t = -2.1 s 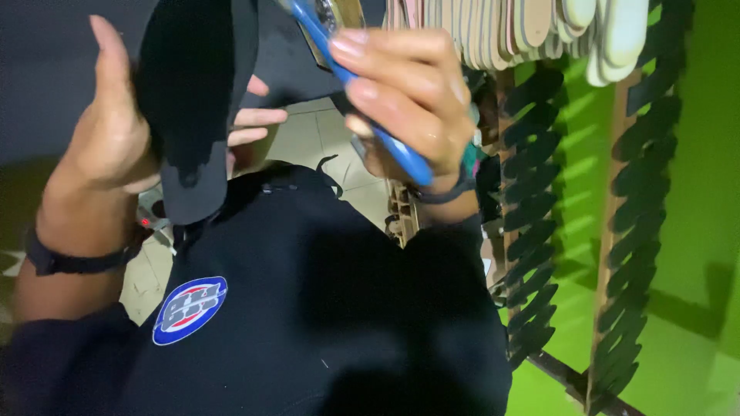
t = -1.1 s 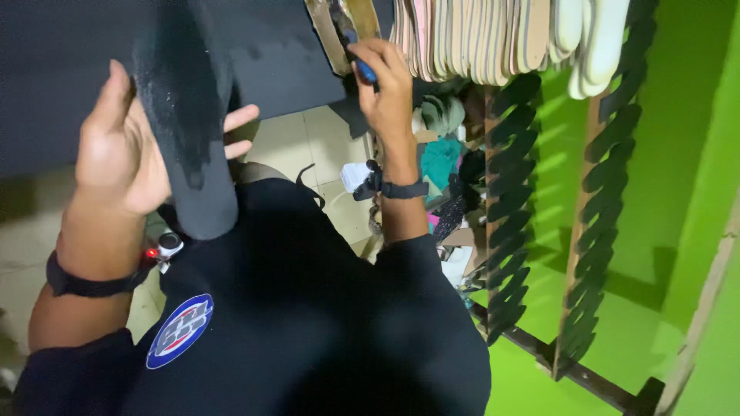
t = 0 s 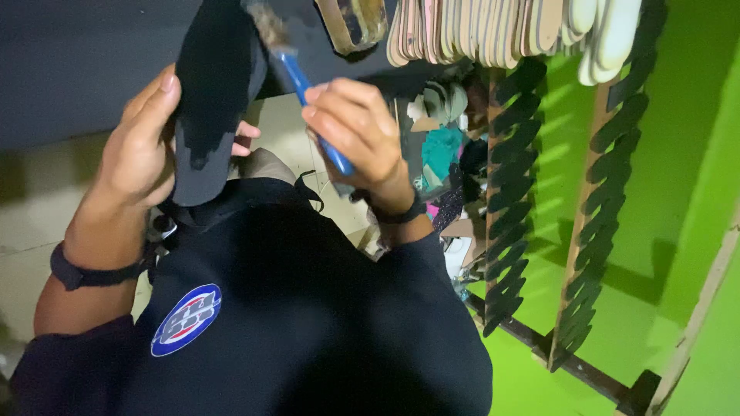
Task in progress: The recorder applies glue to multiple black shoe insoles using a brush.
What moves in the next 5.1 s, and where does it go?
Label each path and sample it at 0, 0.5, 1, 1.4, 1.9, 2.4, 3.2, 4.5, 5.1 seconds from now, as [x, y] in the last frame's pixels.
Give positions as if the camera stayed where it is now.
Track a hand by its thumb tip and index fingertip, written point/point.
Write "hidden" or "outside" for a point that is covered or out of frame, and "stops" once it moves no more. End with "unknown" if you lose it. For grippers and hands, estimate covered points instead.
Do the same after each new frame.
black shoe insole: [214, 87] [216, 92] [195, 90] [210, 109] [210, 126] [207, 127] [187, 104] [303, 21] [341, 35]
blue-handled glue brush: [301, 87] [341, 109] [277, 132] [312, 83] [317, 122] [283, 129] [294, 102] [364, 124] [403, 63]
left hand: [172, 76]/[222, 70] [169, 78]/[219, 64] [145, 79]/[201, 76] [165, 106]/[216, 92] [166, 119]/[213, 105] [167, 119]/[215, 106] [132, 96]/[190, 74] outside [311, 8]/outside
right hand: [309, 118]/[312, 109] [351, 140]/[356, 123] [287, 157]/[285, 149] [326, 111]/[337, 95] [324, 151]/[331, 136] [291, 146]/[296, 134] [302, 151]/[309, 132] [366, 152]/[376, 140] [393, 92]/[412, 82]

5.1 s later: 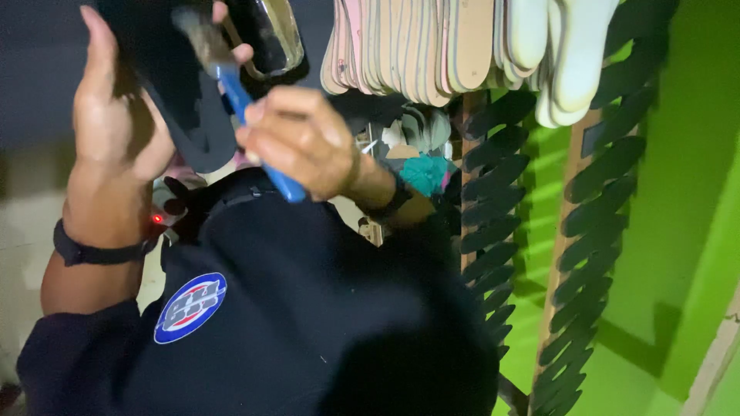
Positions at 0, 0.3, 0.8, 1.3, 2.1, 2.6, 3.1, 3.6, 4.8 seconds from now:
black shoe insole: [168, 64] [160, 61] [168, 59] [179, 86] [43, 107] outside outside outside [92, 33]
blue-handled glue brush: [239, 102] [267, 184] [256, 186] [216, 136] [149, 226] [88, 262] [69, 231] [256, 43] [240, 157]
left hand: [83, 30]/[183, 16] [63, 29]/outside [76, 24]/[169, 15] [116, 43]/[202, 31] outside/[79, 50] outside outside outside [12, 19]/outside
right hand: [238, 137]/[245, 127] [272, 209]/[265, 193] [259, 210]/[256, 196] [220, 178]/[226, 173] [163, 268]/[147, 255] [110, 283]/[84, 282] [104, 254]/[93, 239] [263, 42]/[266, 27] [253, 198]/[251, 181]

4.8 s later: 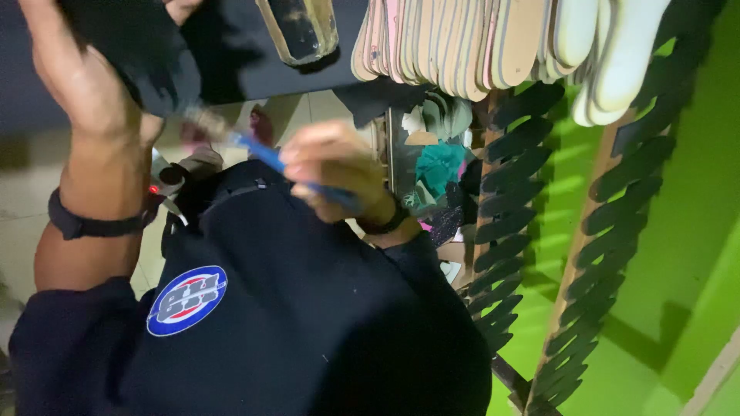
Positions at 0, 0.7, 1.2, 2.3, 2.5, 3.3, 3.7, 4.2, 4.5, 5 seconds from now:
black shoe insole: [133, 32] [101, 35] [49, 42] outside outside outside outside outside outside outside
blue-handled glue brush: [272, 158] [248, 120] [162, 128] outside outside outside outside outside outside [149, 175]
left hand: [62, 21]/outside outside outside outside outside outside outside outside outside outside
right hand: [282, 198]/[281, 182] [284, 145]/[285, 127] [210, 175]/[210, 151] [1, 248]/outside [10, 277]/outside [3, 295]/outside outside outside [54, 241]/[27, 226] [183, 195]/[177, 173]

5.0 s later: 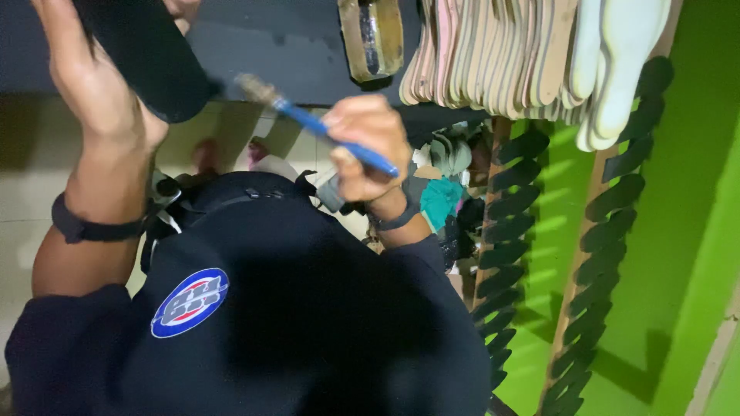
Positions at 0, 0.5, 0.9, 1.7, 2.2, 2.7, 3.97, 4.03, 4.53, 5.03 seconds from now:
black shoe insole: [136, 40] [287, 41] [336, 22] [508, 202] [542, 371] outside outside outside outside hidden
blue-handled glue brush: [316, 126] [392, 57] [384, 57] hidden hidden hidden hidden hidden hidden hidden
left hand: [65, 15]/outside [233, 33]/outside [295, 10]/outside [498, 190]/[503, 192] [548, 361]/[554, 367] outside outside outside outside outside
right hand: [335, 146]/[337, 127] [400, 78]/[402, 59] [389, 101]/[399, 67] [419, 269]/[466, 262] [461, 381]/[487, 398] outside outside outside outside unknown

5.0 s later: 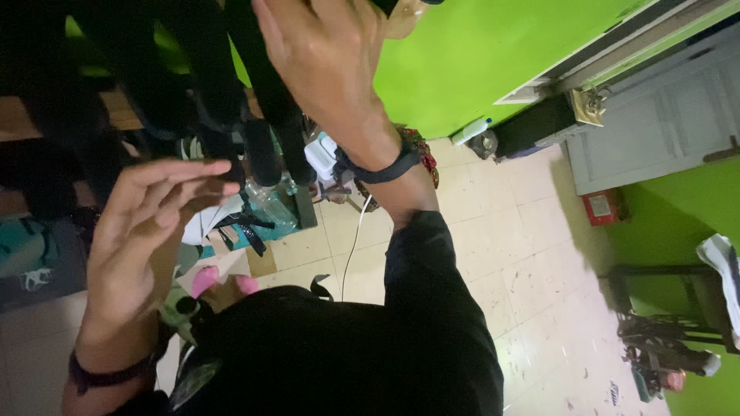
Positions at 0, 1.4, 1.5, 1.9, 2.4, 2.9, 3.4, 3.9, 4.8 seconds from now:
left hand: [175, 205]/[192, 167] outside outside unknown

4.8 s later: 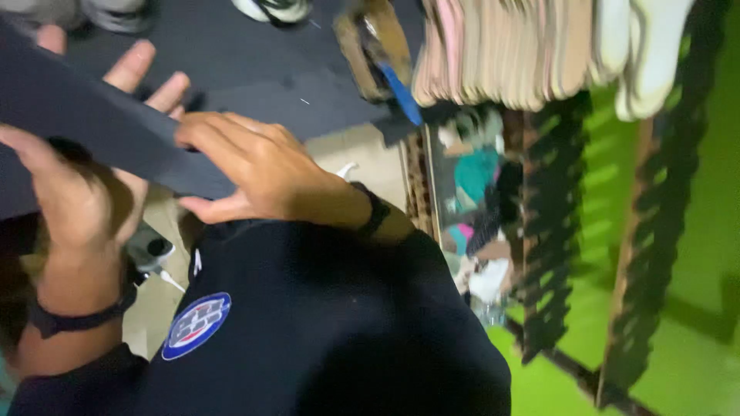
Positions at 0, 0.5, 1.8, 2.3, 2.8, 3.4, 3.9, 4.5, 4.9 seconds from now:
blue-handled glue brush: [391, 76] [391, 76] [419, 123] [381, 138] [347, 167] [348, 199] [407, 172] [381, 126] [359, 146]
black shoe insole: [98, 116] [291, 100] [319, 107] [308, 112] [302, 108] [288, 110] [282, 110] [309, 132] [294, 128]
left hand: [32, 155]/[59, 71] [286, 105]/[324, 82] [309, 103]/[363, 104] [292, 104]/[348, 104] [273, 105]/[339, 95] [242, 91]/[311, 82] [227, 76]/[320, 57] [284, 122]/[347, 85] [251, 118]/[317, 86]
right hand: [185, 207]/[182, 137] [409, 133]/[420, 89] [434, 147]/[457, 136] [389, 173]/[417, 168] [364, 206]/[388, 200] [363, 230]/[382, 222] [436, 207]/[448, 191] [387, 146]/[407, 145] [366, 178]/[383, 171]

